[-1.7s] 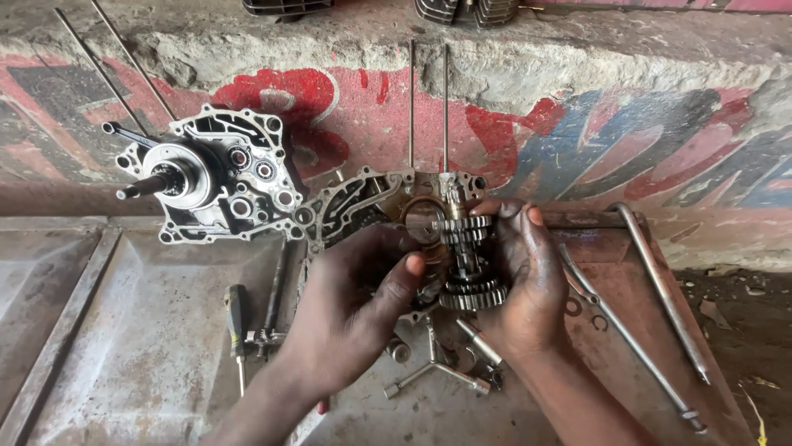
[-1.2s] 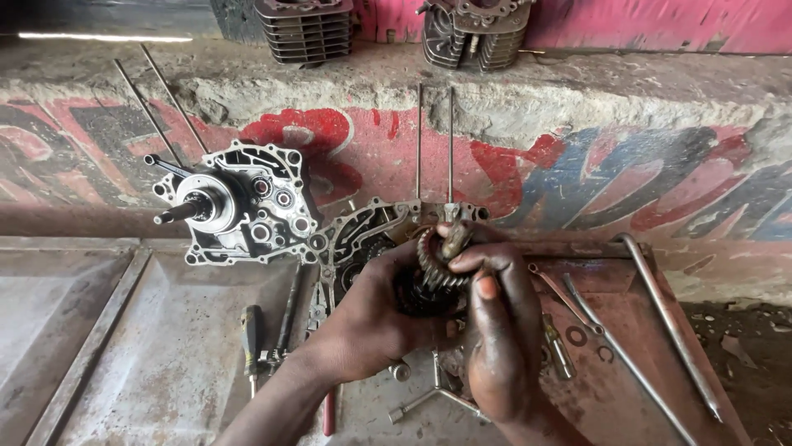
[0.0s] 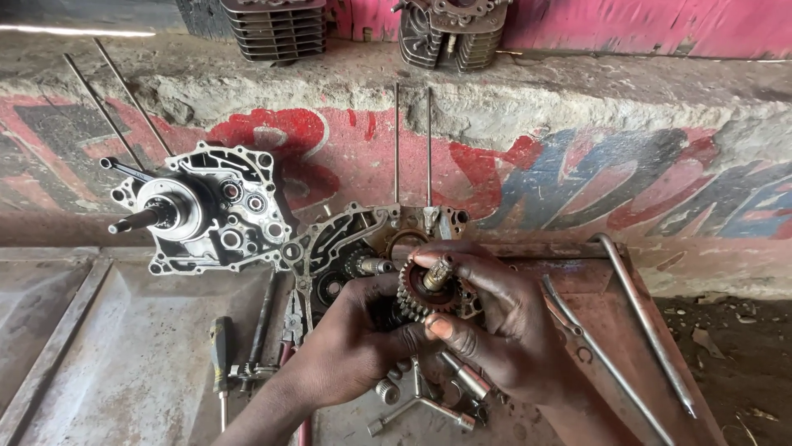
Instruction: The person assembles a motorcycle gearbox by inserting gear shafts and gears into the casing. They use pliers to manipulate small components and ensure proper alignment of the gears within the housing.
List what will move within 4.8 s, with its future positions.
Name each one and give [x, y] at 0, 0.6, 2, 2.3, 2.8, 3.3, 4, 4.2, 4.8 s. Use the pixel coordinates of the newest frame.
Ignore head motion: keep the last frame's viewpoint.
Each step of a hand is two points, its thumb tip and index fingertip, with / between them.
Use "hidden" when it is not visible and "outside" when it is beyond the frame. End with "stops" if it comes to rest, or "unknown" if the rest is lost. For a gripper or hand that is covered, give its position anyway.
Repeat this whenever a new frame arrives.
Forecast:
transmission shaft with stacked gears: [418, 295] [420, 293] [429, 297] [409, 309] [414, 297] [428, 287] [440, 290] [442, 295] [426, 287]
left hand: [447, 332]/[452, 316] [444, 323]/[449, 299] [431, 325]/[437, 289] [429, 345]/[450, 289] [424, 331]/[439, 302] [427, 337]/[430, 266] [407, 294]/[409, 321] [419, 301]/[399, 334] [400, 278]/[425, 298]
right hand: [430, 322]/[413, 256] [454, 308]/[442, 257] [463, 297]/[454, 244] [414, 337]/[412, 280] [436, 326]/[426, 277] [463, 289]/[449, 247] [476, 258]/[449, 263] [484, 262]/[453, 261] [477, 259]/[437, 255]

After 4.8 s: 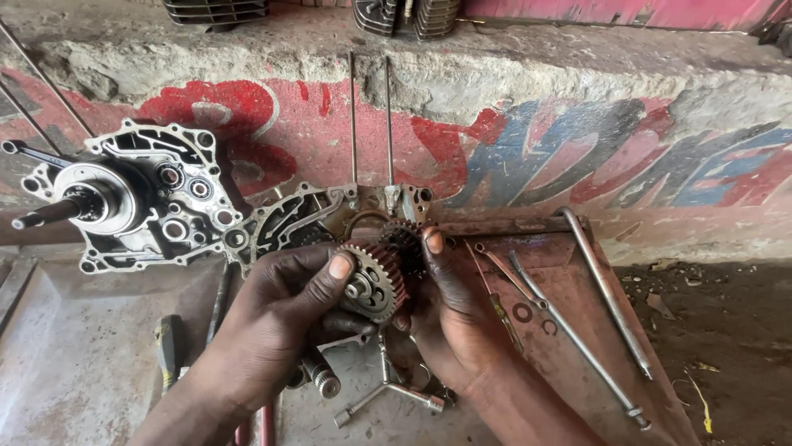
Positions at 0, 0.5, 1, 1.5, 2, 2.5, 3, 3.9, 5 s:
transmission shaft with stacked gears: [381, 270] [362, 285] [357, 304] [339, 281] [352, 286] [350, 296] [347, 302] [343, 303] [337, 288]
small metal bushing ring: hidden hidden hidden [433, 235] [402, 269] [393, 284] [391, 291] [384, 295] hidden
left hand: [351, 262]/[381, 282] [344, 278]/[358, 268] [344, 295]/[352, 287] [322, 273]/[330, 261] [342, 283]/[342, 277] [340, 291]/[351, 281] [331, 290]/[346, 285] [333, 292]/[340, 288] [272, 353]/[363, 224]
right hand: [434, 238]/[394, 235] [468, 220]/[467, 213] [503, 273]/[466, 236] [447, 259]/[446, 245] [401, 295]/[404, 252] [397, 308]/[394, 265] [397, 313]/[395, 266] [386, 318]/[385, 276] [400, 288]/[431, 218]

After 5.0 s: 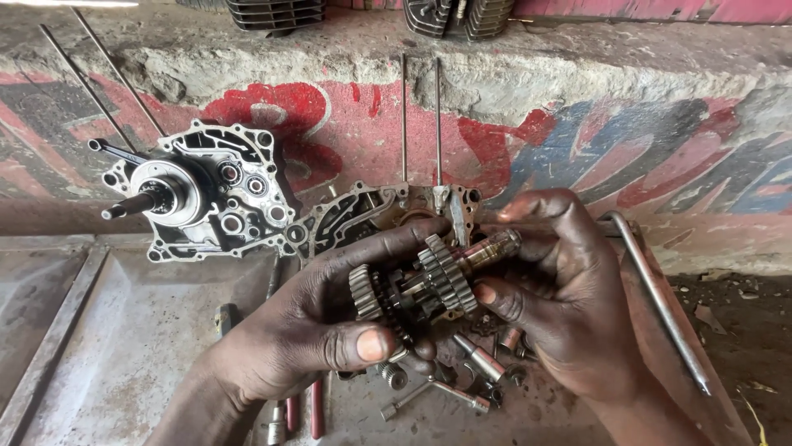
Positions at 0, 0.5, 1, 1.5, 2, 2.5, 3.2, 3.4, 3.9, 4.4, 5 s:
transmission shaft with stacked gears: [421, 287] [377, 283] [281, 272] [326, 295] [343, 296] [364, 298] [367, 294] [368, 296] [364, 296] [365, 301] [376, 299]
oil-stained crankcase half with two long studs: [390, 227] [390, 227] [390, 227] [390, 227] [390, 227] [390, 227] [376, 271] [374, 270] [357, 276] [343, 275] [353, 271]
left hand: [386, 345]/[443, 227] [335, 326]/[409, 238] [245, 248]/[321, 243] [330, 241]/[365, 253] [369, 248]/[323, 305] [357, 265]/[320, 307] [311, 234]/[313, 245] [311, 235]/[328, 245] [304, 239]/[333, 233] [301, 243]/[330, 244] [335, 271]/[337, 249]
right hand: [477, 290]/[506, 222] [452, 310]/[445, 258] [439, 297]/[422, 267] [395, 309]/[369, 283] [387, 301]/[348, 271] [373, 315]/[359, 294] [392, 310]/[365, 279] [394, 310]/[360, 282] [385, 309]/[361, 275] [381, 313]/[357, 275] [393, 305]/[374, 283]

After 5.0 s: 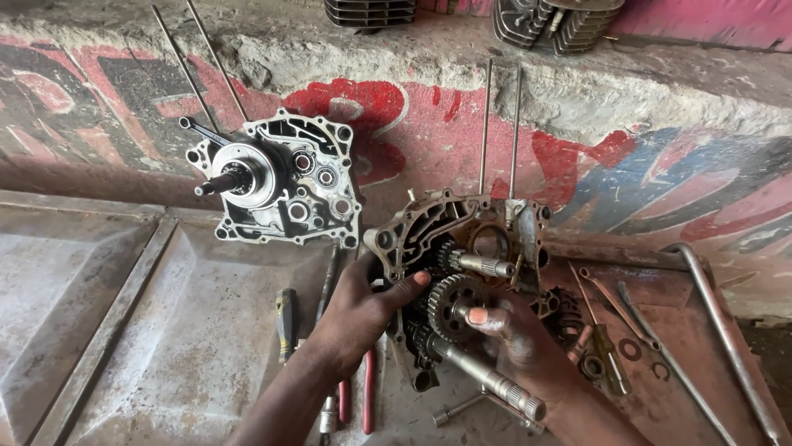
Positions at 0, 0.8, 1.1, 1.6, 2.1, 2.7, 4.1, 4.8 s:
left hand: [428, 272]/[419, 250] [415, 255]/[407, 239] [414, 254]/[420, 243] [413, 256]/[422, 243] [447, 290]/[414, 227] [430, 271]/[405, 231] [444, 275]/[409, 241] [445, 278]/[429, 242]
right hand: [473, 313]/[446, 287] [456, 305]/[430, 318] [455, 323]/[480, 292] [455, 324]/[446, 294] [475, 326]/[462, 303] [465, 333]/[464, 269] [500, 286]/[495, 243] [482, 277]/[487, 252]

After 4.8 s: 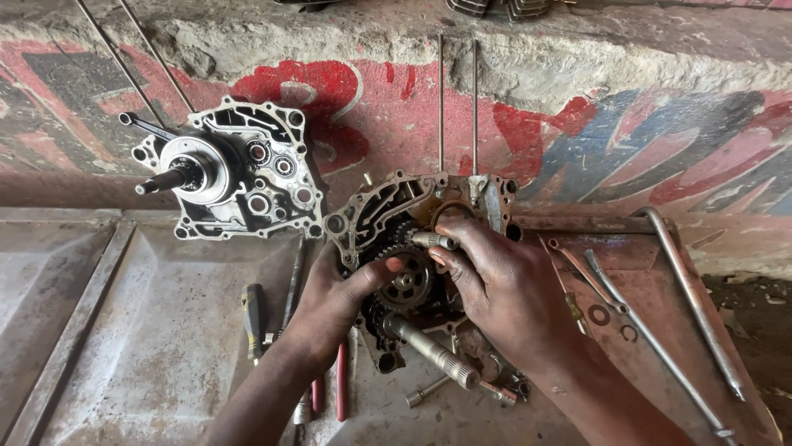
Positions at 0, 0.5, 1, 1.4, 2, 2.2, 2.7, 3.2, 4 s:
left hand: [393, 260]/[383, 225] [373, 230]/[364, 215] [371, 243]/[329, 240] [370, 272]/[378, 239] [364, 256]/[332, 245] [369, 264]/[342, 234] [384, 254]/[330, 236] [393, 288]/[340, 229] [408, 277]/[363, 232]
right hand: [432, 256]/[435, 230] [425, 257]/[431, 229] [427, 254]/[434, 227] [429, 259]/[434, 228] [434, 256]/[437, 238] [428, 253]/[443, 228] [432, 256]/[427, 235] [424, 251]/[450, 252] [424, 284]/[404, 234]

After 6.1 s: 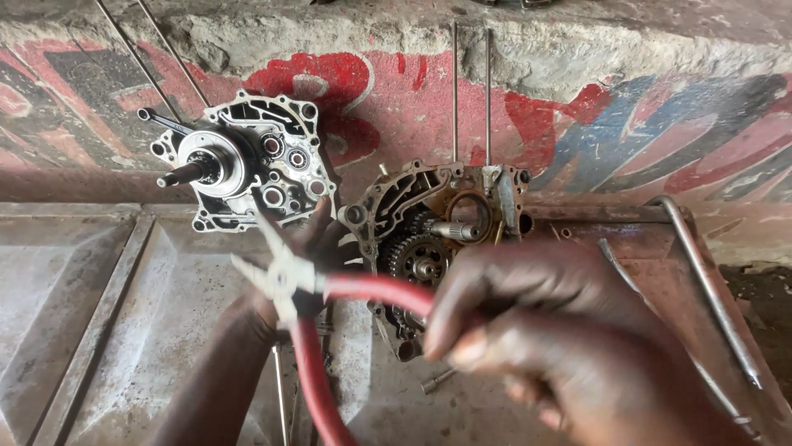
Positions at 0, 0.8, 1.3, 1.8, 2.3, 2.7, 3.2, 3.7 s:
combination pliers with bright red handles: hidden outside [536, 164] [525, 180] [434, 275] [451, 277] [457, 276] [515, 235]
left hand: [367, 317]/[352, 257] [389, 232]/[375, 206] [386, 234]/[362, 212] [387, 230]/[357, 213] [358, 217]/[380, 214] [361, 207]/[376, 212] [394, 231]/[370, 209] [384, 237]/[348, 227]
right hand: [469, 353]/[444, 365] [665, 168]/[650, 158] [557, 204]/[545, 210] [551, 242]/[500, 194] [443, 284]/[474, 270] [459, 286]/[490, 278] [484, 292]/[487, 274] [516, 255]/[522, 253]

